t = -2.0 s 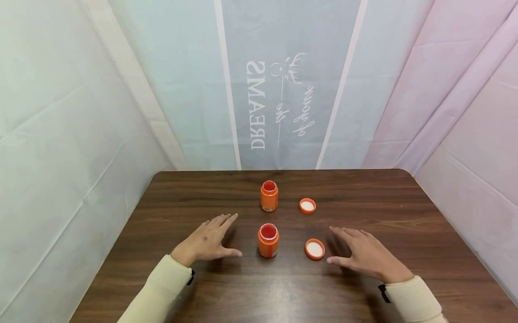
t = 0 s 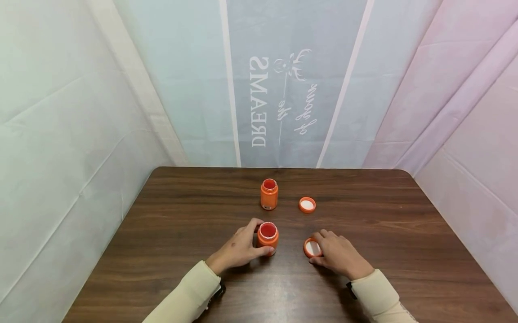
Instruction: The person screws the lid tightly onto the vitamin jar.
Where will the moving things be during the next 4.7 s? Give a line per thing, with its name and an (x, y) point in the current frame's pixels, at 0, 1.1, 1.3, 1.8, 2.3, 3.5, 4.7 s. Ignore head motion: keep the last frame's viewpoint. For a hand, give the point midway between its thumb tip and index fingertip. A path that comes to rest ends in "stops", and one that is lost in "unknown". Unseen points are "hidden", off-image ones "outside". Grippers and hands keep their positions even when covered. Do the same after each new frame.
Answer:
orange lid with white liner: (312, 248) (310, 246) (310, 247) (308, 244) (307, 242) (304, 242) (302, 242)
left hand: (274, 239) (277, 239) (278, 239) (279, 239) (281, 240) (283, 243) (284, 245)
right hand: (316, 254) (315, 250) (314, 249) (311, 247) (309, 246) (305, 247) (302, 249)

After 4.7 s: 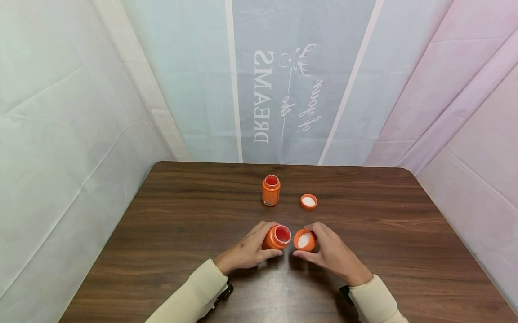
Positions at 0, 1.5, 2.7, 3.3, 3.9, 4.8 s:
orange lid with white liner: (304, 240) (305, 243) (302, 237) (299, 238) (295, 236) (290, 228)
right hand: (304, 247) (304, 248) (301, 242) (299, 244) (293, 241) (288, 231)

